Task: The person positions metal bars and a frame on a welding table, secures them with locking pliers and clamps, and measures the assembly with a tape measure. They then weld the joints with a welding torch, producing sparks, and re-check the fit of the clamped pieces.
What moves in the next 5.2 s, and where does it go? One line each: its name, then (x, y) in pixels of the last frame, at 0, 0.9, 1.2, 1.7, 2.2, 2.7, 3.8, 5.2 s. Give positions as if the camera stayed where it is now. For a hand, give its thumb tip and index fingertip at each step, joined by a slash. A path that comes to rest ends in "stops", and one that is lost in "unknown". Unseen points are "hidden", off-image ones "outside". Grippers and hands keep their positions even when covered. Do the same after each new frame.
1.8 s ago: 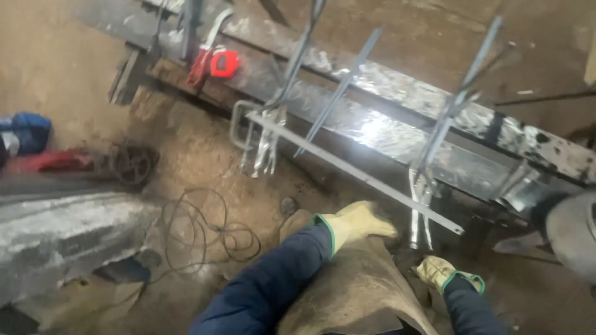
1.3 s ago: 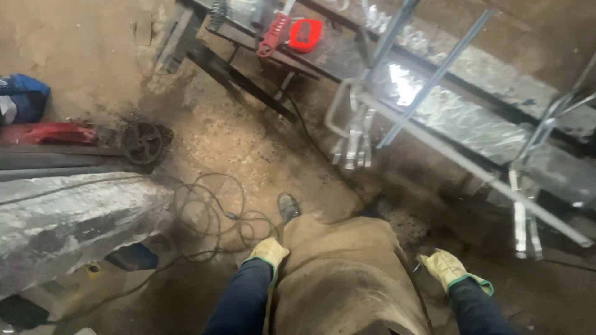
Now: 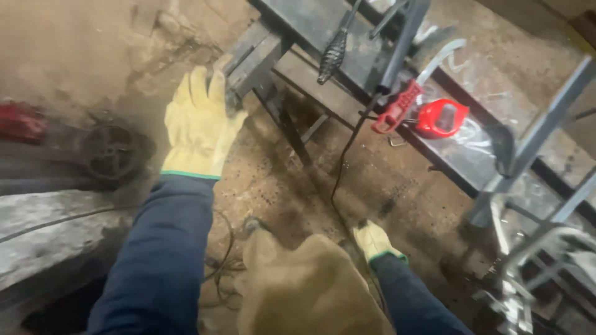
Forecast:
grey steel C-clamp: hidden (400, 139) (400, 139) (396, 129) (397, 134) (403, 174) (454, 311) outside
left hand: (241, 117)/(217, 71) (220, 137)/(187, 122) (186, 219)/(159, 219) (198, 279)/(172, 285) (209, 257)/(184, 259) (283, 133)/(262, 113) outside/(490, 322) outside
right hand: (357, 232)/(362, 234) (379, 158)/(379, 156) (375, 153)/(381, 141) (365, 149)/(371, 140) (380, 143)/(386, 138) (404, 171)/(402, 173) (454, 325)/(461, 307) outside

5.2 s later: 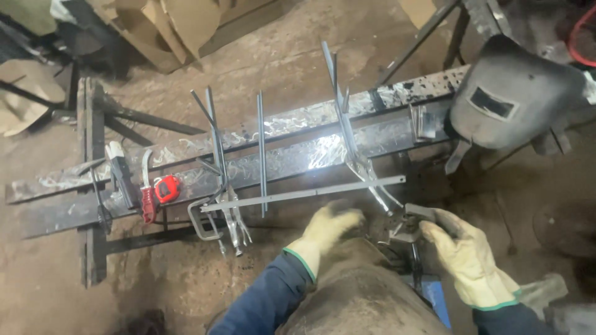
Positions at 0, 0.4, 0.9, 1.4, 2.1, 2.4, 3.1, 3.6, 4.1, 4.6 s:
grey steel C-clamp: (414, 226) (409, 200) (410, 205) (389, 178) (381, 174) stops
left hand: (363, 222)/(355, 208) (338, 181)/(343, 183) (340, 180)/(344, 184) (342, 174)/(346, 179) (356, 175)/(361, 177) (371, 178)/(369, 176) (376, 179)/(373, 173) stops
right hand: (425, 227)/(431, 211) (422, 193)/(418, 182) (420, 194)/(414, 194) (393, 177)/(397, 160) (384, 171)/(386, 151) stops

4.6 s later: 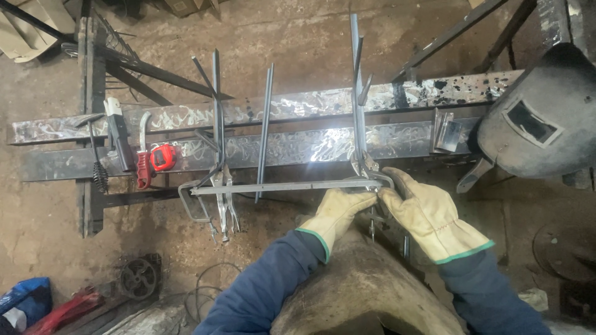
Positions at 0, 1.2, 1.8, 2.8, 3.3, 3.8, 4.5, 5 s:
grey steel C-clamp: (381, 195) (376, 198) (378, 203) (381, 204) (385, 208) stops
long flat metal bar with a hole: (297, 186) (295, 189) (301, 190) (305, 187) (310, 190) (309, 191) (311, 189) (307, 192)
left hand: (375, 199)/(376, 191) (367, 188)/(369, 185) (369, 189)/(371, 187) (363, 201)/(374, 186) (376, 192)/(380, 187) (379, 195)/(380, 188) (366, 182)/(380, 182) (375, 192)/(378, 189)
right hand: (384, 194)/(391, 168) (383, 196)/(385, 174) (413, 226)/(426, 210) (365, 243)/(358, 234) (382, 240)/(359, 242) (358, 246)/(365, 241) (405, 249)/(420, 244) (395, 207)/(396, 202)

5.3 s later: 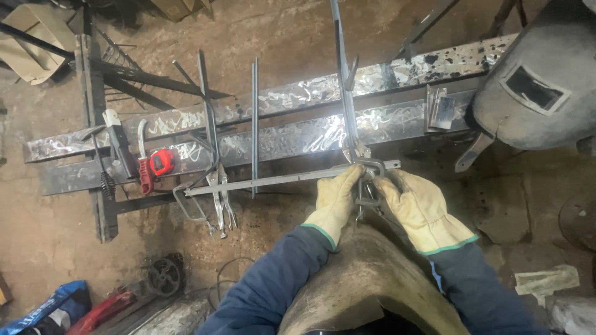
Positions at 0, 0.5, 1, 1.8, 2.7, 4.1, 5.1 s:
left hand: (359, 168)/(365, 165) (359, 170)/(362, 163) (359, 173)/(364, 163) (353, 166)/(365, 167) (362, 168)/(368, 169) (372, 180)/(375, 180) (375, 177)/(378, 174)
right hand: (380, 183)/(380, 178) (354, 233)/(370, 221) (352, 222)/(354, 219) (370, 220)/(354, 212) (367, 228)/(362, 227) (381, 243)/(374, 225) (383, 214)/(357, 223)

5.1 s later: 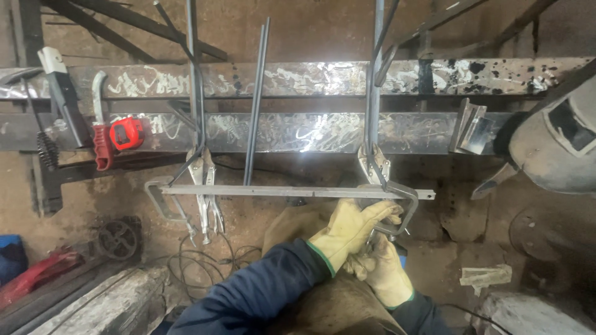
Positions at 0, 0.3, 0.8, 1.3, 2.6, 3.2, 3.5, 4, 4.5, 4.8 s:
grey steel C-clamp: (396, 210) (379, 190) stops
grey steel C-clamp: (165, 200) (165, 200) (165, 200) (170, 174) (203, 192) (212, 194) (211, 195) (210, 189) (217, 187) (214, 187)
long flat metal bar with a hole: (297, 192) (298, 187) (298, 187) (298, 187) (280, 179) (286, 178) (286, 176) (283, 174) (288, 168) (293, 172)
left hand: (392, 203)/(394, 197) (390, 210)/(389, 201) (164, 239)/(162, 227) (141, 198)/(142, 182) (189, 183)/(203, 166) (191, 176)/(204, 164) (189, 177)/(204, 163) (182, 163)/(205, 160) (192, 178)/(208, 160) (194, 171)/(205, 155)
right hand: (391, 239)/(357, 240) (385, 245)/(375, 234) (311, 241)/(317, 223) (153, 159)/(176, 155) (198, 229)/(201, 217) (220, 225)/(221, 213) (215, 226)/(222, 216) (211, 224)/(236, 211) (231, 222)/(246, 209) (214, 221)/(231, 211)

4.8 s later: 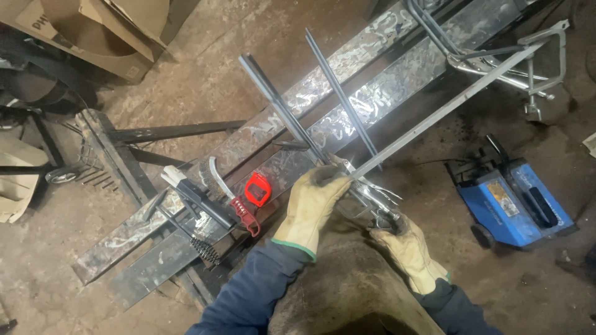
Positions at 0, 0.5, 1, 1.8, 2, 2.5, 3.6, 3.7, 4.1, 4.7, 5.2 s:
left hand: (343, 182)/(339, 168) (346, 180)/(338, 170) (344, 179)/(337, 172) (338, 180)/(332, 174) (338, 180)/(333, 174) (339, 179)/(331, 173) (334, 183)/(329, 171) (334, 184)/(328, 172) (335, 184)/(330, 173) (325, 184)/(320, 175) (330, 236)/(325, 227)
right hand: (374, 233)/(379, 216) (378, 235)/(383, 214) (373, 237)/(378, 216) (377, 236)/(379, 215) (378, 236)/(380, 215) (377, 235)/(379, 215) (381, 231)/(374, 217) (383, 230)/(373, 218) (388, 230)/(373, 234) (425, 217)/(428, 211) (395, 161)/(384, 153)

